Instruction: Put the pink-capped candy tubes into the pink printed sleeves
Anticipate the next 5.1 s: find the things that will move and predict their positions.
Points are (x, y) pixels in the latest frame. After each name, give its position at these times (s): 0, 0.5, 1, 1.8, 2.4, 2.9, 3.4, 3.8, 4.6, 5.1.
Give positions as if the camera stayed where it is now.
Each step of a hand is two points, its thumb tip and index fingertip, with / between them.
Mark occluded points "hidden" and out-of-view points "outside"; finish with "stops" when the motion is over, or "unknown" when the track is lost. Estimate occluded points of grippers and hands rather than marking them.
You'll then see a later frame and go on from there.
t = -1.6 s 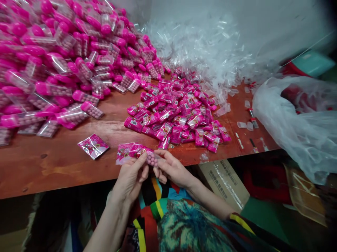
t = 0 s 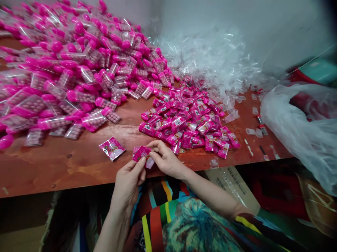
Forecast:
pink-capped candy tube: (111, 115) (111, 115) (132, 128) (170, 153) (169, 158) (159, 160) (156, 156) (154, 152) (148, 151) (152, 142)
pink printed sleeve: (142, 154) (135, 156) (138, 153) (156, 150) (159, 155) (147, 150) (152, 151) (151, 149) (145, 149) (152, 141)
left hand: (148, 157)/(146, 165) (139, 155)/(134, 171) (144, 153)/(137, 164) (165, 150)/(158, 154) (168, 156)/(167, 171) (158, 153)/(156, 167) (164, 157)/(164, 169) (165, 158)/(166, 168) (154, 148)/(155, 159) (152, 150)/(152, 145)
right hand: (149, 153)/(146, 148) (122, 131)/(120, 129) unknown

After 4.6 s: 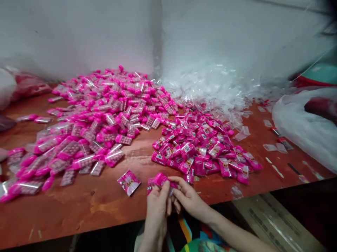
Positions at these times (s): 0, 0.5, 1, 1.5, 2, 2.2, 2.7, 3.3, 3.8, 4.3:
pink-capped candy tube: (164, 183) (167, 172) (166, 167) stops
pink printed sleeve: (161, 181) (167, 172) (166, 167) stops
pink-capped candy tube: (114, 157) (114, 157) (114, 157) (114, 157) (114, 157) (114, 157) (135, 162) (180, 178) (176, 181) (173, 200)
pink printed sleeve: (152, 185) (152, 185) (157, 190) (160, 184) (146, 188) (139, 192) (146, 191) (158, 176) (161, 180) (166, 176)
left hand: (170, 181)/(172, 193) (168, 183)/(167, 178) (159, 203)/(160, 196) (161, 194)/(157, 188) (151, 186)/(152, 198) (140, 191)/(142, 205) (147, 192)/(147, 206) (161, 185)/(162, 199) (159, 187)/(161, 198) (170, 179)/(171, 189)
right hand: (173, 190)/(168, 181) (182, 178)/(179, 167) (166, 185)/(161, 176) (164, 186)/(159, 172) (152, 184)/(144, 182) (127, 167)/(122, 165) (136, 165)/(132, 163) (183, 185)/(177, 178) (180, 190)/(175, 182) (177, 208)/(171, 199)

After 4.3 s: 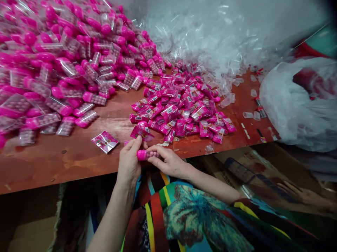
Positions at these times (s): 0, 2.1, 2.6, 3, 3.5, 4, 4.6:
pink-capped candy tube: (147, 155) (167, 147) (167, 140) (162, 144) (163, 146) (163, 149) (165, 151)
pink printed sleeve: (139, 133) (133, 117) (145, 139) (142, 141) (148, 142) (152, 138) (152, 141)
left hand: (144, 136)/(145, 145) (136, 125)/(140, 132) (149, 141)/(147, 147) (146, 139)/(144, 146) (152, 141)/(155, 152) (156, 142)/(160, 156) (163, 145)/(161, 160)
right hand: (149, 160)/(145, 154) (166, 139)/(162, 143) (167, 140)/(165, 140) (164, 143)/(161, 143) (166, 146)/(162, 139) (163, 151)/(161, 137) (169, 151)/(163, 140)

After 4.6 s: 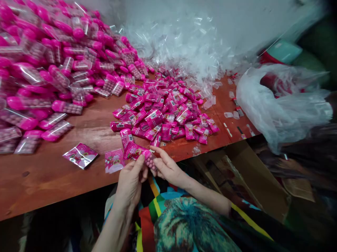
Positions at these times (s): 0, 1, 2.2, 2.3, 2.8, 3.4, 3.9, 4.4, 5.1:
pink-capped candy tube: (150, 160) (149, 161) (144, 161) (143, 163) (143, 163) (145, 159) hidden hidden hidden
pink printed sleeve: (134, 151) (135, 151) (135, 155) (134, 156) (134, 157) (140, 157) hidden hidden hidden
left hand: (146, 154)/(146, 170) (147, 157)/(149, 167) (144, 157)/(143, 173) (143, 158)/(143, 172) (142, 157)/(142, 174) (146, 159)/(149, 173) (110, 173)/(114, 170) unknown
right hand: (153, 159)/(148, 148) (152, 157)/(145, 148) (146, 166)/(144, 152) (146, 166)/(142, 154) (147, 166)/(144, 155) (146, 165)/(143, 154) (120, 161)/(115, 151) (122, 164)/(115, 159) (125, 155)/(119, 150)

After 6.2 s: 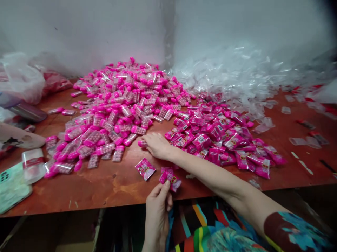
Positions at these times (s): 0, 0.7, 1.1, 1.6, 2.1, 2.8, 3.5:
pink-capped candy tube: (143, 143) (194, 173) (197, 174) (198, 180) (196, 177) hidden hidden
pink printed sleeve: (170, 178) (177, 167) (185, 170) (185, 169) (192, 171) hidden hidden
left hand: (169, 181)/(169, 196) (178, 166)/(177, 173) (185, 169)/(182, 176) (198, 174)/(197, 187) (204, 178)/(202, 186) (181, 187)/(183, 194) (176, 181)/(178, 190)
right hand: (148, 147)/(144, 142) (193, 183)/(192, 168) (196, 184)/(195, 169) (197, 188)/(192, 170) (204, 180)/(197, 169) (202, 160)/(187, 159) (182, 178)/(179, 166)

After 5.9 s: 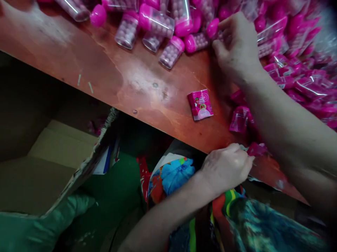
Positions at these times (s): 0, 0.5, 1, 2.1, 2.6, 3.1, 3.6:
pink-capped candy tube: (219, 31) (222, 34) (287, 130) (285, 155) (287, 159) (287, 159) (283, 158)
pink printed sleeve: (256, 149) (256, 150) (245, 134) (270, 137) (273, 136) (263, 139) (261, 140)
left hand: (256, 160)/(245, 166) (253, 159)/(242, 163) (250, 140)/(243, 154) (289, 143)/(274, 154) (293, 151)/(279, 162) (292, 158)/(273, 164) (290, 153)/(272, 161)
right hand: (218, 46)/(212, 28) (214, 47)/(217, 35) (287, 129)/(268, 124) (276, 159)/(268, 137) (284, 166)/(266, 141) (274, 162)/(264, 139) (272, 159)/(257, 140)

